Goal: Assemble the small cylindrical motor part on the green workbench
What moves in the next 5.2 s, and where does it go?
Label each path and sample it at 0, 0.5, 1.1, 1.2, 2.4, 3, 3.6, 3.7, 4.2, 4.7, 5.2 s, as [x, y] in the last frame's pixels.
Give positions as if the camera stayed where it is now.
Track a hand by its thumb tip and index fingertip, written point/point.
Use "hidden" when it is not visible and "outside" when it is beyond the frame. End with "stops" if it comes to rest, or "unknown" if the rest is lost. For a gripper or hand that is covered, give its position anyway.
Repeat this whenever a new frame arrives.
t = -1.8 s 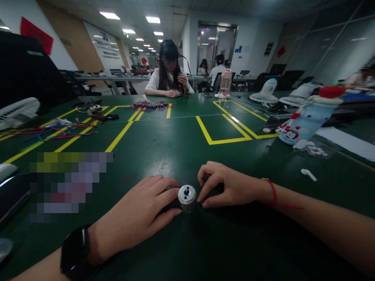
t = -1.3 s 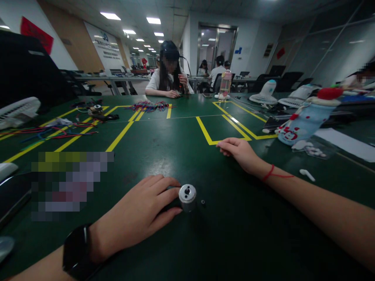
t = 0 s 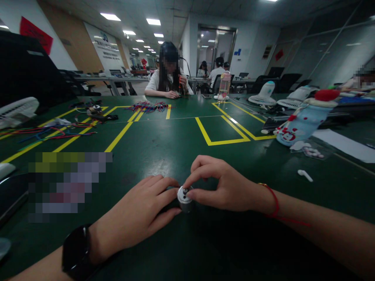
tiny metal gear: [186, 190] [185, 191] [185, 191] [183, 188] [198, 205] [200, 202] [183, 188] [182, 191] [187, 191] [187, 191] [181, 190]
right hand: [190, 197]/[184, 190] [221, 140]/[218, 145] [189, 186]/[186, 178] [184, 196]/[180, 188] [214, 149]/[214, 151] [204, 207]/[199, 202] [183, 193]/[183, 188] [183, 198]/[182, 193] [216, 146]/[215, 149] [209, 158]/[209, 160] [182, 194]/[180, 191]

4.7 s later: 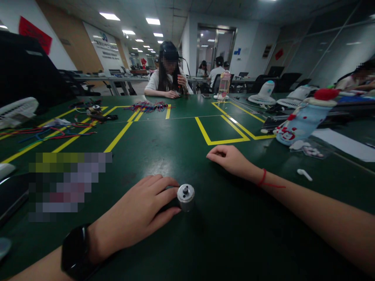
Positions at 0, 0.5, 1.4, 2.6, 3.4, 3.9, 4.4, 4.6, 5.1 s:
tiny metal gear: [186, 189] [179, 188] [197, 202] [184, 186] [182, 188] [182, 188] [196, 195] [199, 198] [199, 198]
right hand: [208, 156]/[207, 158] [180, 191]/[178, 188] [202, 174]/[200, 171] [187, 191]/[185, 184] [211, 144]/[209, 150] [185, 179]/[183, 177] [198, 199]/[195, 195] [203, 202]/[198, 198] [211, 149]/[211, 151]

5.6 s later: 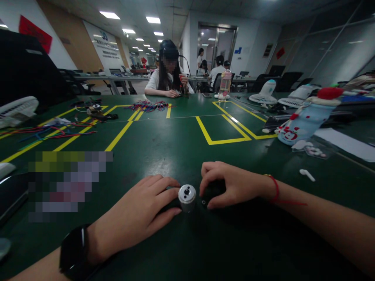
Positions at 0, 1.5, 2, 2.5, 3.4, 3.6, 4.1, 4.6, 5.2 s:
silver cylindrical motor: [187, 198] [191, 204] [190, 202] [183, 203] [179, 199] [182, 195] [178, 198] [186, 204] [186, 204]
tiny metal gear: [204, 202] [204, 202] [204, 202] [201, 206] [199, 200] [199, 200] [176, 189] [186, 195] [186, 195]
left hand: [177, 207]/[186, 199] [181, 217]/[189, 202] [191, 218]/[193, 198] [184, 217]/[187, 202] [179, 212]/[184, 197] [181, 210]/[185, 195] [181, 210]/[184, 196] [188, 218]/[192, 200] [189, 221]/[192, 202]
right hand: [211, 207]/[203, 196] [216, 151]/[215, 155] [197, 189]/[192, 179] [206, 213]/[202, 205] [207, 166]/[206, 165] [205, 207]/[200, 195] [176, 198]/[176, 191] [221, 141]/[223, 151] [207, 166]/[209, 168]

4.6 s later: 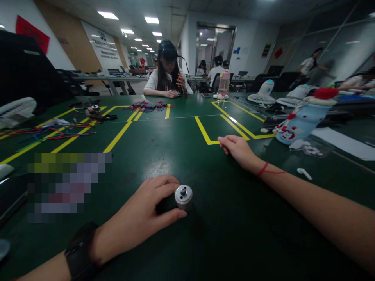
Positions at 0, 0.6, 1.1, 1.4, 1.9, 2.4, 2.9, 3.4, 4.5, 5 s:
silver cylindrical motor: [183, 198] [184, 198] [180, 199] [186, 193] [189, 194] [175, 183] [179, 185] [185, 188] [186, 185] [171, 188]
tiny metal gear: [183, 190] [183, 190] [196, 198] [205, 198] [205, 198] [188, 177] [201, 195] stops
left hand: [185, 211]/[189, 195] [186, 214]/[189, 197] [181, 214]/[183, 197] [187, 207]/[190, 192] [190, 208]/[193, 193] [174, 196]/[179, 183] [178, 197]/[182, 183] [184, 202]/[190, 185] [185, 201]/[187, 186] [170, 202]/[175, 186]
right hand: [217, 139]/[220, 149] [204, 163]/[205, 165] [199, 202]/[196, 196] [208, 192]/[201, 186] [218, 152]/[217, 154] [187, 178]/[186, 173] [183, 170]/[180, 166] [219, 133]/[219, 136] [213, 189]/[209, 182] unknown

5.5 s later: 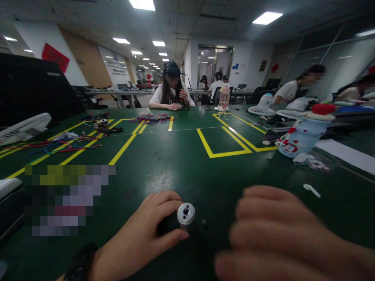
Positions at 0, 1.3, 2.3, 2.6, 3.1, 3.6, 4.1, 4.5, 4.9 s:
silver cylindrical motor: [186, 216] [189, 199] [185, 233] [192, 227] [202, 232] [184, 228] [193, 232] [198, 227] [197, 225]
tiny metal gear: [204, 222] [204, 222] [196, 214] [207, 231] [220, 236] [195, 217] stops
left hand: [185, 231]/[188, 216] [187, 210]/[190, 196] [183, 252]/[186, 234] [192, 243]/[194, 227] [204, 249]/[204, 231] [183, 243]/[186, 227] [194, 246]/[198, 224] [199, 242]/[200, 226] [198, 238]/[199, 223]
right hand: outside/[228, 270] [203, 160]/[197, 161] [198, 228]/[195, 220] [213, 241]/[209, 233] [222, 209]/[223, 210] [197, 225]/[193, 219] [197, 239]/[190, 231] [228, 172]/[224, 174] [214, 199]/[210, 195]

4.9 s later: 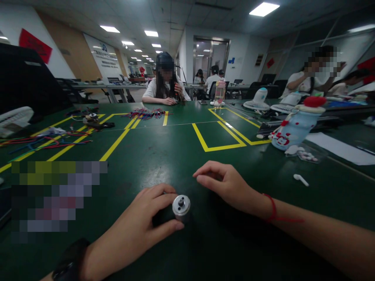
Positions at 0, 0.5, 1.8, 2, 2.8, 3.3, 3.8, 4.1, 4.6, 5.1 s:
silver cylindrical motor: [181, 208] [185, 210] [190, 207] [186, 211] [185, 210] [177, 214] [184, 211] [186, 210] [185, 209] [177, 213]
tiny metal gear: [181, 201] [205, 207] [193, 200] [187, 202] [181, 203] [181, 203] [202, 213] [203, 212] [204, 211] [181, 198]
left hand: [180, 222]/[183, 207] [185, 225]/[188, 209] [190, 220]/[192, 206] [187, 223]/[190, 208] [183, 225]/[187, 210] [175, 227]/[180, 212] [182, 226]/[186, 213] [186, 222]/[189, 211] [184, 223]/[187, 210] [175, 226]/[179, 213]
right hand: [198, 179]/[194, 177] [209, 212]/[206, 207] [201, 203]/[199, 198] [192, 209]/[190, 203] [218, 157]/[216, 162] [180, 211]/[174, 198] [206, 218]/[202, 213] [208, 219]/[203, 211] [215, 166]/[214, 166] [183, 204]/[181, 197]

